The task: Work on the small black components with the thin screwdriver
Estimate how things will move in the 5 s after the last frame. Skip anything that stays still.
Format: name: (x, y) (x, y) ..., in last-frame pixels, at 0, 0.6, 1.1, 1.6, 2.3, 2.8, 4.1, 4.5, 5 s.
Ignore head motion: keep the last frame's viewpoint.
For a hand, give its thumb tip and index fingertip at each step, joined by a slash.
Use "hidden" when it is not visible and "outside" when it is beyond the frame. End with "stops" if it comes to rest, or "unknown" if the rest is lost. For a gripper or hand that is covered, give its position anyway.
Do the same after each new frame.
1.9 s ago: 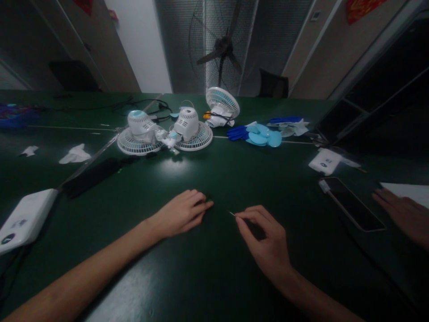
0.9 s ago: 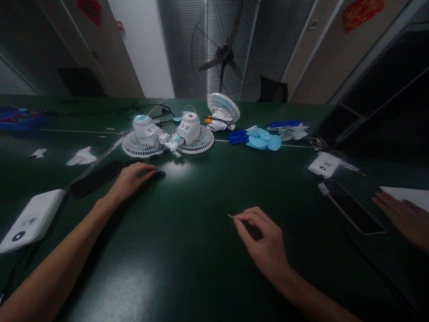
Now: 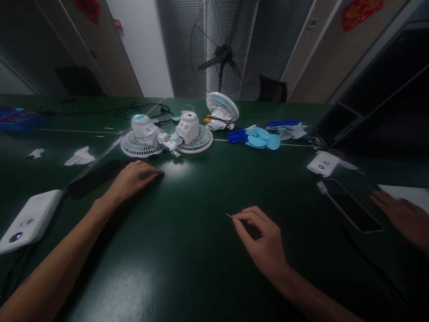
thin screwdriver: (232, 216) (227, 223) (223, 231) (225, 232) (221, 229) (226, 224) stops
small black component: (160, 174) (190, 196) (211, 226) (213, 227) (214, 230) (165, 175) (155, 169) stops
left hand: (157, 178)/(159, 173) (184, 200)/(189, 200) (208, 232)/(214, 224) (209, 234)/(216, 225) (211, 240)/(221, 227) (165, 178)/(168, 175) (156, 169)/(153, 169) (157, 170)/(157, 168) (158, 174)/(159, 171)
right hand: (238, 221)/(233, 221) (233, 226)/(228, 227) (230, 233)/(225, 235) (232, 234)/(227, 236) (228, 232)/(221, 232) (233, 227)/(228, 228) stops

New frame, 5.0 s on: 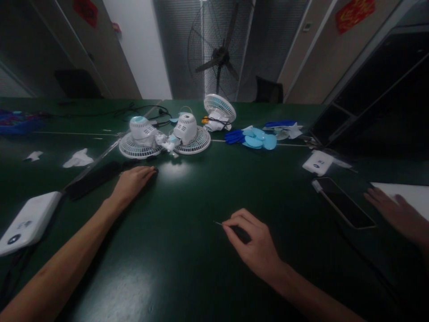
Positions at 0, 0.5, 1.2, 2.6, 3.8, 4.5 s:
small black component: (155, 171) (183, 189) (210, 227) (148, 171) (140, 175) (143, 176)
left hand: (156, 175)/(157, 172) (181, 194)/(184, 191) (209, 235)/(215, 225) (149, 175)/(151, 170) (138, 174)/(142, 168) (143, 177)/(148, 172)

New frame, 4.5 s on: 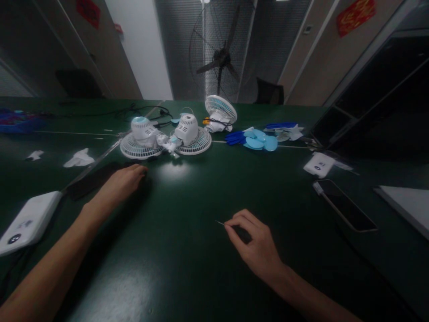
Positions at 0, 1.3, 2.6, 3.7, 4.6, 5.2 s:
small black component: (144, 176) (150, 175) (213, 229) (146, 168) (139, 174) (138, 174)
left hand: (144, 177)/(149, 173) (152, 177)/(152, 173) (212, 243)/(222, 219) (149, 171)/(148, 165) (139, 175)/(139, 170) (133, 171)/(133, 167)

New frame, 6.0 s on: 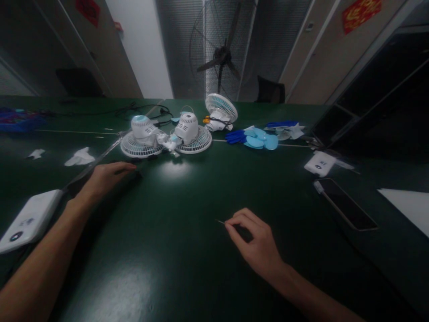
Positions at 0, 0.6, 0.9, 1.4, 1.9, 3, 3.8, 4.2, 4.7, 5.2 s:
small black component: (137, 174) (136, 174) (137, 175) (140, 174) (143, 174) (142, 175) (142, 177) (144, 176) stops
left hand: (131, 174)/(135, 169) (131, 176)/(134, 173) (131, 177)/(135, 173) (134, 178)/(141, 171) (142, 170)/(145, 166) (135, 175)/(137, 170) (140, 181)/(143, 177) (138, 181)/(144, 174) (142, 176)/(143, 172) (139, 173)/(139, 168)

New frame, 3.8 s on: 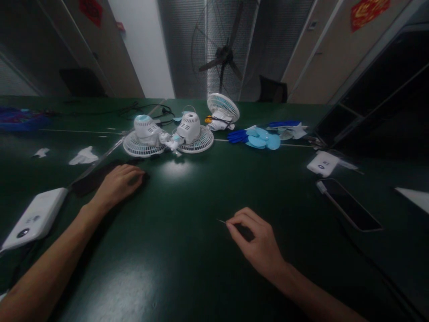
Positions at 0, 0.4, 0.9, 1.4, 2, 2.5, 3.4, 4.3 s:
small black component: (144, 176) (146, 175) (148, 173) (147, 173) (149, 172) (150, 173) (209, 224) (214, 227)
left hand: (142, 180)/(145, 176) (141, 180)/(147, 173) (144, 175)/(145, 171) (141, 172)/(141, 168) (145, 173)/(145, 167) (145, 174)/(148, 171) (209, 231)/(217, 219) (208, 231)/(220, 226)

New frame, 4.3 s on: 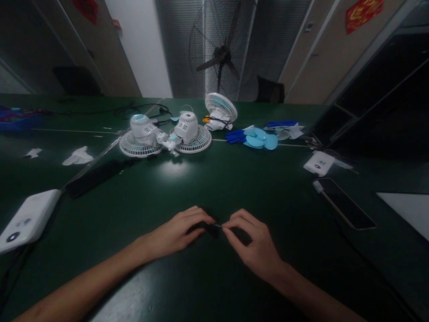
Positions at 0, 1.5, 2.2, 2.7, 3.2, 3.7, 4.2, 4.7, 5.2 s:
small black component: (212, 228) (138, 163) (139, 163) (140, 163) (141, 162) (140, 164) (140, 167) (148, 171) (213, 218)
left hand: (206, 232)/(218, 227) (134, 165)/(130, 160) (139, 164)/(134, 158) (138, 164)/(135, 159) (140, 165)/(137, 161) (139, 167)/(135, 163) (140, 168)/(138, 165) (150, 171)/(147, 172) (211, 218)/(214, 221)

